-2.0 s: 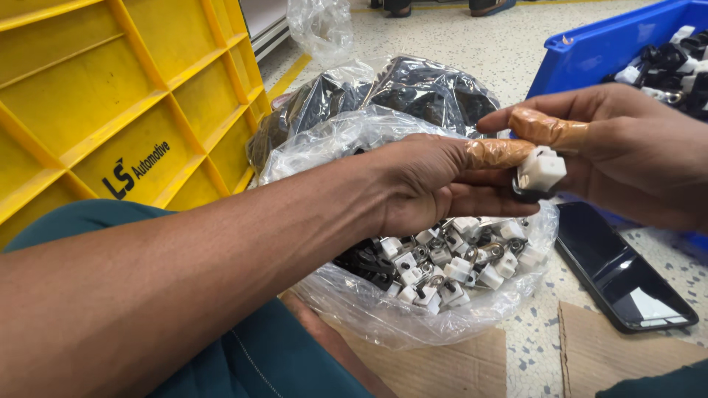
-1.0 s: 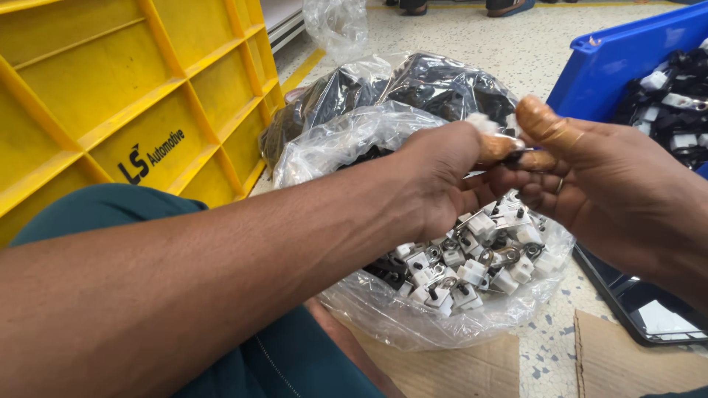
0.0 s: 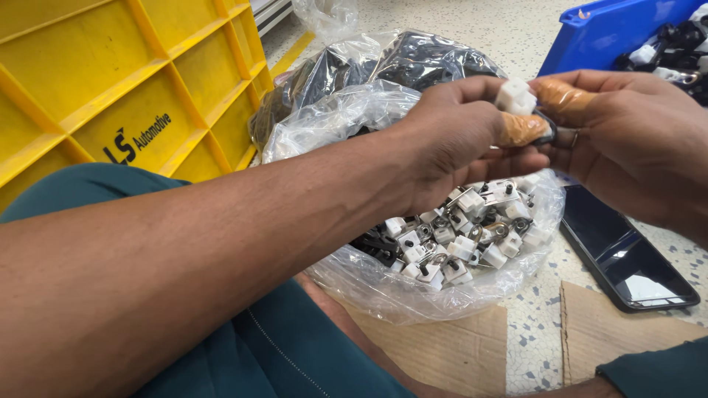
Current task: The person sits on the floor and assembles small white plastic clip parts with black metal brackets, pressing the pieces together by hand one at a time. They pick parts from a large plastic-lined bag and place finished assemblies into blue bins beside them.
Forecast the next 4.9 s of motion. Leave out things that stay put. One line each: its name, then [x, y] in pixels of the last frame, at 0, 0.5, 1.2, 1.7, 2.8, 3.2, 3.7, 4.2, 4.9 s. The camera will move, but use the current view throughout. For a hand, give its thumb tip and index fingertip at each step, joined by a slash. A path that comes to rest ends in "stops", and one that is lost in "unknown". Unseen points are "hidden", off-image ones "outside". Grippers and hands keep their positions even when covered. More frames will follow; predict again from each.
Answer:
white clip and black bracket assembly: [521, 107] [499, 103] hidden hidden hidden hidden hidden hidden hidden
black bracket: hidden hidden hidden [445, 86] [528, 91] [520, 92] [514, 110] [511, 107] [521, 127]
white plastic clip with metal plate: hidden hidden hidden [473, 165] [530, 132] [545, 77] [537, 78] [516, 78] [528, 100]
left hand: [531, 125]/[529, 102] [496, 103]/[493, 97] [391, 237]/[368, 214] [461, 91]/[465, 94] [511, 101]/[522, 79] [470, 63]/[490, 117] [497, 110]/[502, 95] [487, 91]/[500, 82] [509, 82]/[531, 99]
right hand: [559, 84]/[528, 97] [553, 92]/[525, 107] [466, 239]/[456, 214] [491, 177]/[477, 164] [549, 102]/[516, 111] [550, 91]/[537, 66] [552, 102]/[531, 73] [551, 96]/[523, 102] [553, 80]/[522, 91]

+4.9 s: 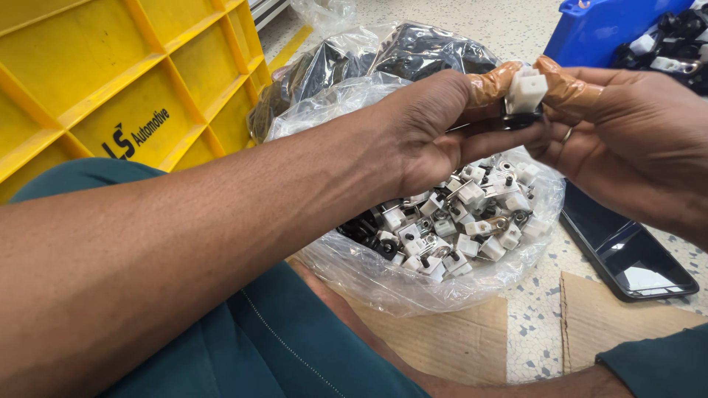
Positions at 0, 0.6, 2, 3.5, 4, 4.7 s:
black bracket: [520, 118] [540, 134] [500, 109] [542, 132] [530, 129] hidden
white plastic clip with metal plate: [527, 91] [551, 107] [473, 82] [519, 95] [520, 91] [499, 74]
left hand: [508, 73]/[530, 89] [523, 95]/[546, 107] [493, 93]/[494, 106] [524, 125]/[533, 121] [526, 108]/[548, 107] [521, 96]/[532, 98]
right hand: [552, 70]/[520, 81] [570, 96]/[526, 79] [535, 96]/[505, 108] [544, 87]/[523, 86] [547, 76]/[526, 76] [557, 64]/[541, 56]

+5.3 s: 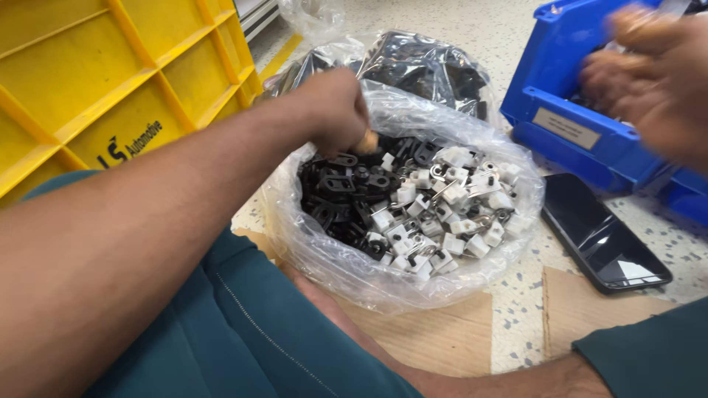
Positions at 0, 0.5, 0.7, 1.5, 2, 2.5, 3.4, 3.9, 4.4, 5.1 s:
black bracket: hidden hidden hidden [476, 93] [483, 78] [506, 82] [487, 97] [497, 138] [518, 111] [533, 139]
white plastic clip with metal plate: hidden hidden hidden [518, 96] [510, 88] [506, 120] [496, 65] [508, 117] [524, 84] [540, 117]
left hand: [368, 146]/[360, 137] [370, 183]/[379, 171] [387, 157]/[381, 148] [454, 97]/[471, 61] [469, 98]/[483, 89] [480, 78]/[502, 64] [469, 93]/[482, 64] [488, 111]/[502, 124] [497, 75]/[516, 91] [512, 97]/[523, 117]
right hand: [600, 52]/[579, 63] [432, 279]/[430, 254] [441, 275]/[421, 247] [522, 106]/[522, 71] [522, 97]/[518, 76] [529, 95]/[500, 102] [515, 92]/[498, 101] [538, 88]/[516, 89] [537, 63]/[513, 79] [553, 76]/[518, 93]

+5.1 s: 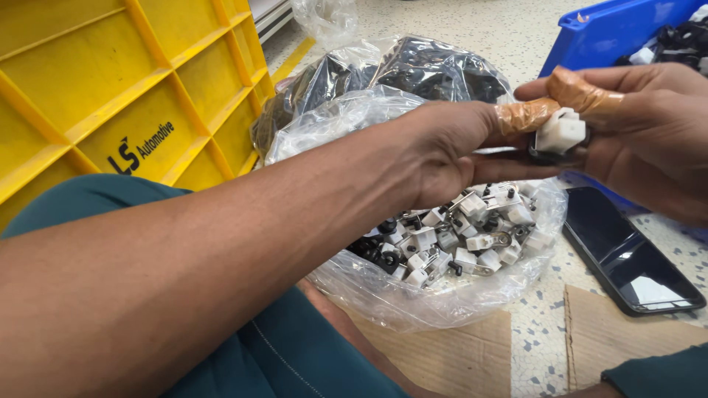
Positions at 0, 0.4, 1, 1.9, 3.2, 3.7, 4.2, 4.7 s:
black bracket: [553, 154] [548, 160] [508, 121] [522, 144] hidden hidden hidden hidden
white plastic clip with metal plate: [561, 132] [562, 137] [519, 108] [514, 98] hidden hidden hidden hidden
black bracket: hidden hidden hidden hidden hidden hidden [448, 122] [487, 131]
white plastic clip with metal plate: hidden hidden hidden hidden hidden hidden [544, 106] [521, 113]
left hand: [533, 110]/[542, 131] [542, 114]/[553, 136] [504, 69]/[507, 117] [515, 122]/[532, 130] [404, 131]/[414, 112] [384, 228]/[382, 196] [477, 95]/[471, 104] [489, 111]/[495, 130]
right hand: [577, 90]/[538, 106] [581, 72]/[531, 103] [569, 93]/[548, 104] [559, 114]/[536, 117] [647, 52]/[611, 57] [445, 272]/[422, 242] [549, 107]/[534, 97] [537, 131]/[524, 97]

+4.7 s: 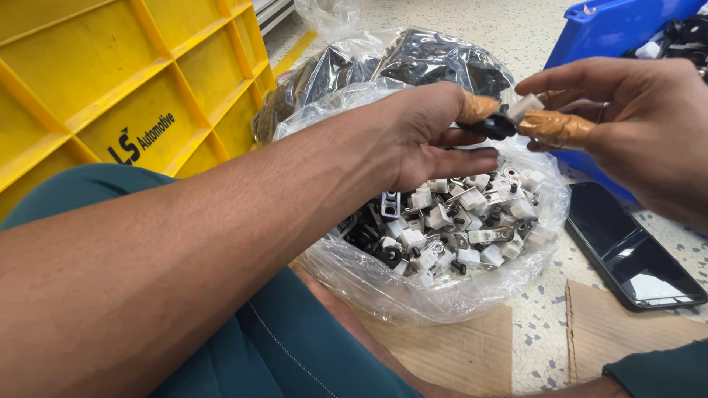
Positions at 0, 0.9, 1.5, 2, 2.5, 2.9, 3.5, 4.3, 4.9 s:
black bracket: [490, 126] [549, 94] [524, 106] [530, 99] [531, 127] [544, 120] [547, 140] [509, 104] [527, 130]
white plastic clip with metal plate: [524, 108] [543, 128] [548, 79] [541, 73] [538, 101] [555, 93] [562, 114] [520, 88] [499, 100]
left hand: [493, 105]/[498, 125] [514, 106]/[524, 82] [502, 110]/[511, 89] [510, 68]/[524, 78] [518, 88]/[537, 104] [527, 72]/[542, 89] [532, 98]/[551, 110] [504, 51]/[514, 101] [518, 114]/[528, 122]
right hand: [540, 126]/[527, 92] [568, 105]/[532, 104] [563, 96]/[550, 80] [563, 90]/[539, 97] [571, 73]/[543, 100] [570, 89]/[554, 63] [576, 79]/[541, 81] [556, 97]/[533, 111] [553, 79]/[530, 118]

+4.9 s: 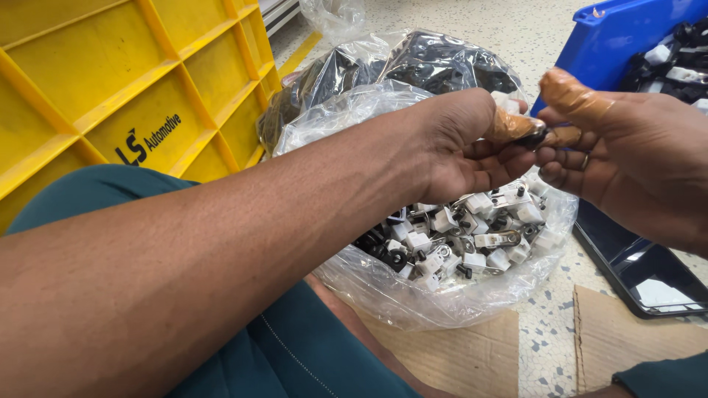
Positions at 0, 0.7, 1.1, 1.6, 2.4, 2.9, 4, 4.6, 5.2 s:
black bracket: [533, 135] [556, 145] [560, 129] [516, 90] hidden hidden hidden hidden hidden
white plastic clip with metal plate: [506, 105] [538, 107] [538, 92] [539, 83] hidden hidden hidden hidden hidden
black bracket: hidden hidden hidden hidden hidden hidden hidden [451, 121] [507, 106]
white plastic clip with metal plate: hidden hidden hidden hidden hidden hidden [435, 242] [489, 180] [542, 115]
left hand: [525, 119]/[535, 126] [546, 117]/[552, 135] [543, 101]/[554, 100] [551, 107]/[541, 89] [397, 239]/[405, 224] [369, 257]/[377, 244] [392, 205]/[390, 172] [453, 148]/[455, 127] [519, 146]/[518, 118]
right hand: [560, 84]/[536, 123] [567, 89]/[541, 97] [583, 76]/[548, 96] [580, 87]/[556, 93] [458, 237]/[450, 213] [442, 286]/[411, 268] [438, 252]/[440, 230] [509, 188]/[503, 174] [553, 130]/[541, 106]

